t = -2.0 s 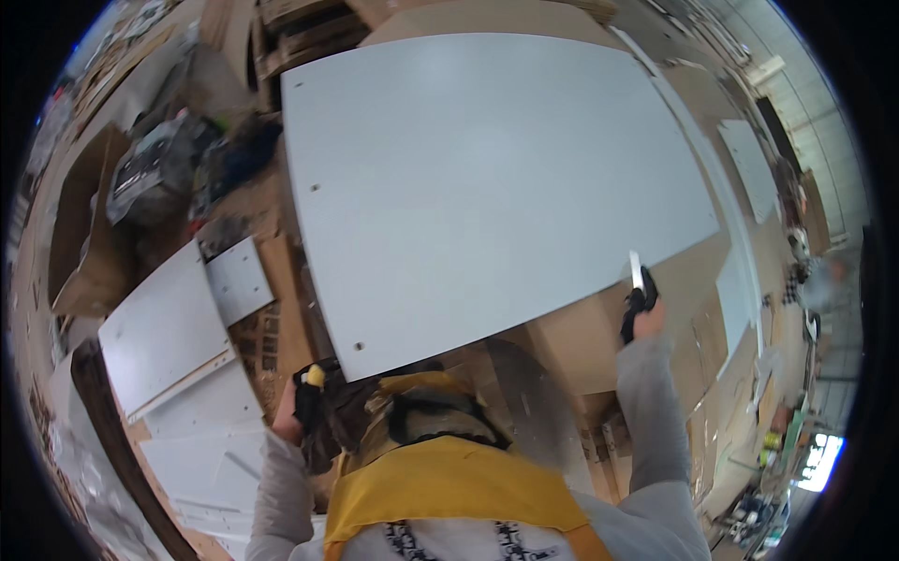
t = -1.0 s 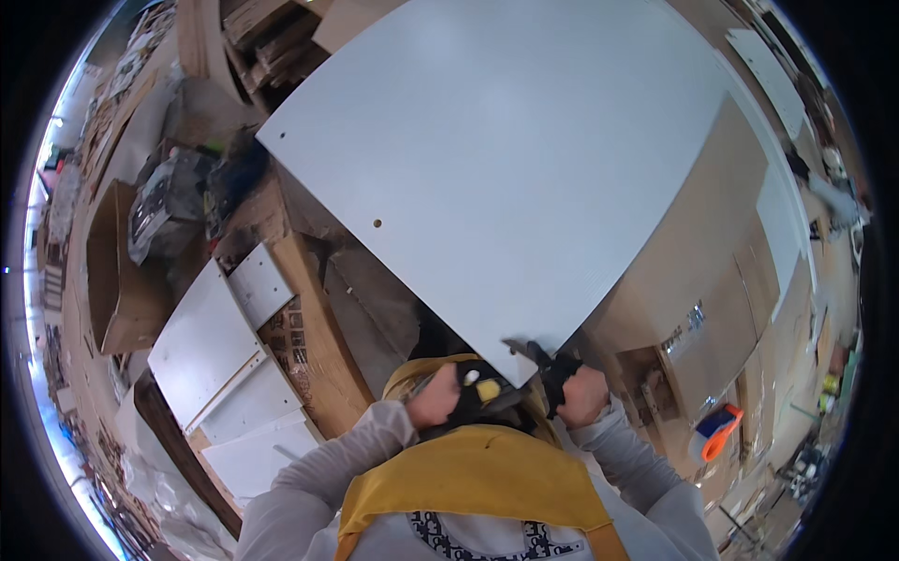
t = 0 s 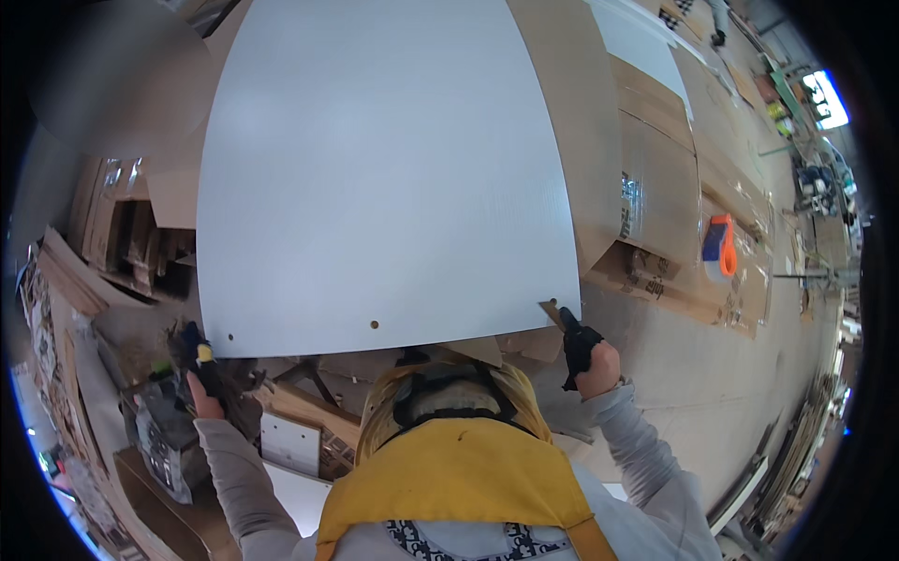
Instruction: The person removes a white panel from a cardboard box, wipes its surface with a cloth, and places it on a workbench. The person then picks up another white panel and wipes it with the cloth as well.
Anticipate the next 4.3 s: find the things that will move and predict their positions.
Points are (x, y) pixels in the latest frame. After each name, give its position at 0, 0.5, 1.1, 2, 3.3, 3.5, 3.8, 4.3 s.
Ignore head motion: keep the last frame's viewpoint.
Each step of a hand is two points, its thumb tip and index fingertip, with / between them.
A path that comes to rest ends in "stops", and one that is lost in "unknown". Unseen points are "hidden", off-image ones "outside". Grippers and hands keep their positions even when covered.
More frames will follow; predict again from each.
large white panel with drilled holes: (382, 161) (377, 157) (407, 151) stops
brown cloth rag: (239, 407) (236, 394) (360, 245) (523, 261) (502, 253) (502, 255) (503, 254) (520, 247)
metal scraper blade: (553, 314) (494, 319) (589, 315) (634, 352) (583, 324) (591, 319) (575, 329) (580, 331)
left hand: (191, 374)/(202, 360) (192, 355)/(208, 350) (384, 282)/(398, 243) (495, 276)/(516, 247) (478, 252)/(482, 226) (476, 252)/(480, 226) (473, 253)/(479, 227) (490, 252)/(502, 220)
right hand: (574, 356)/(572, 341) (500, 377)/(504, 369) (559, 325)/(579, 317) (633, 353)/(620, 383) (588, 339)/(588, 325) (591, 339)/(592, 323) (581, 356)/(587, 339) (586, 343)/(581, 338)

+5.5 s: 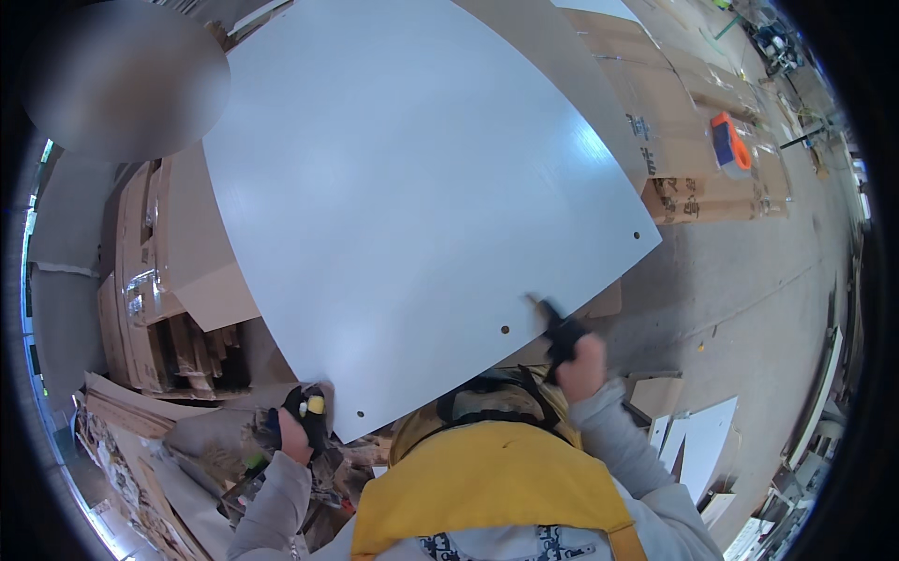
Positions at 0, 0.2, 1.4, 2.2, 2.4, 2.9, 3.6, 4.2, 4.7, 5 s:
large white panel with drilled holes: (400, 189) (422, 167) (457, 119) (462, 112) stops
brown cloth rag: (320, 456) (376, 450) (420, 264) (330, 146) (352, 118) stops
metal scraper blade: (538, 306) (606, 219) (637, 259) (616, 315) (628, 328) (641, 335) (632, 315) (639, 286) (649, 284) (642, 282)
left hand: (317, 396)/(321, 387) (397, 391)/(403, 382) (404, 211)/(407, 187) (420, 103)/(431, 77) (546, 220)/(571, 186) (616, 349)/(655, 315) (605, 319)/(658, 303) (602, 287)/(650, 272) (631, 175)/(647, 166) (624, 177)/(649, 167)
right hand: (554, 356)/(551, 339) (626, 261)/(619, 242) (642, 304)/(640, 276) (594, 334)/(590, 327) (604, 337)/(622, 322) (623, 372)/(651, 340) (618, 363)/(654, 322) (608, 329)/(651, 287) (641, 302)/(649, 288) (636, 291)/(639, 284)

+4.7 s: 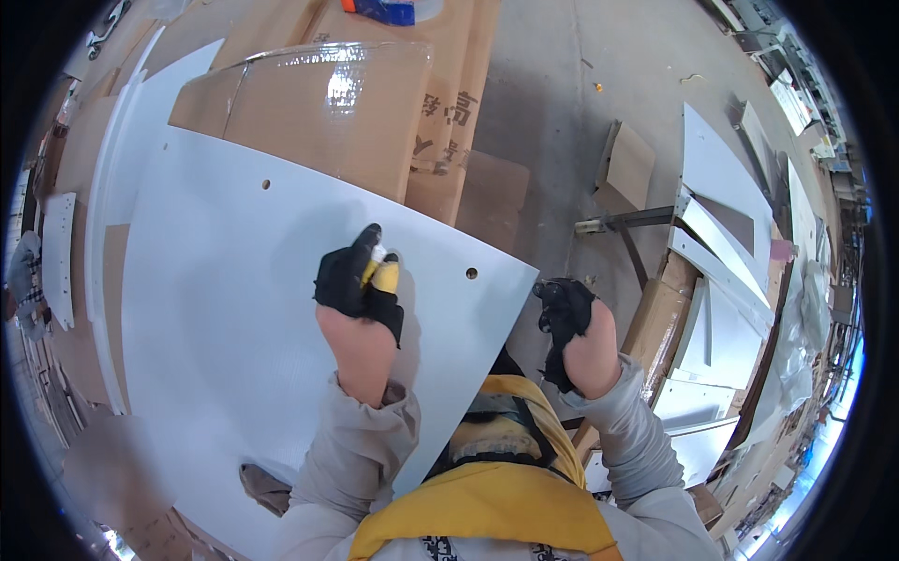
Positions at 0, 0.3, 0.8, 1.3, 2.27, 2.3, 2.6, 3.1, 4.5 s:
metal scraper blade: (539, 288) (533, 297) (536, 297) (536, 295) (530, 307) (531, 306) (534, 301) (543, 283) (493, 259)
left hand: (384, 272)/(376, 242) (385, 283)/(378, 242) (386, 288)/(379, 243) (386, 290)/(378, 244) (388, 287)/(381, 243) (389, 286)/(381, 243) (390, 286)/(380, 245) (389, 287)/(380, 243) (381, 496)/(370, 487)
right hand: (555, 315)/(545, 294) (540, 319)/(533, 304) (541, 315)/(536, 304) (543, 310)/(538, 301) (542, 320)/(534, 310) (541, 320)/(533, 310) (542, 321)/(535, 305) (552, 315)/(544, 296) (544, 299)/(530, 287)

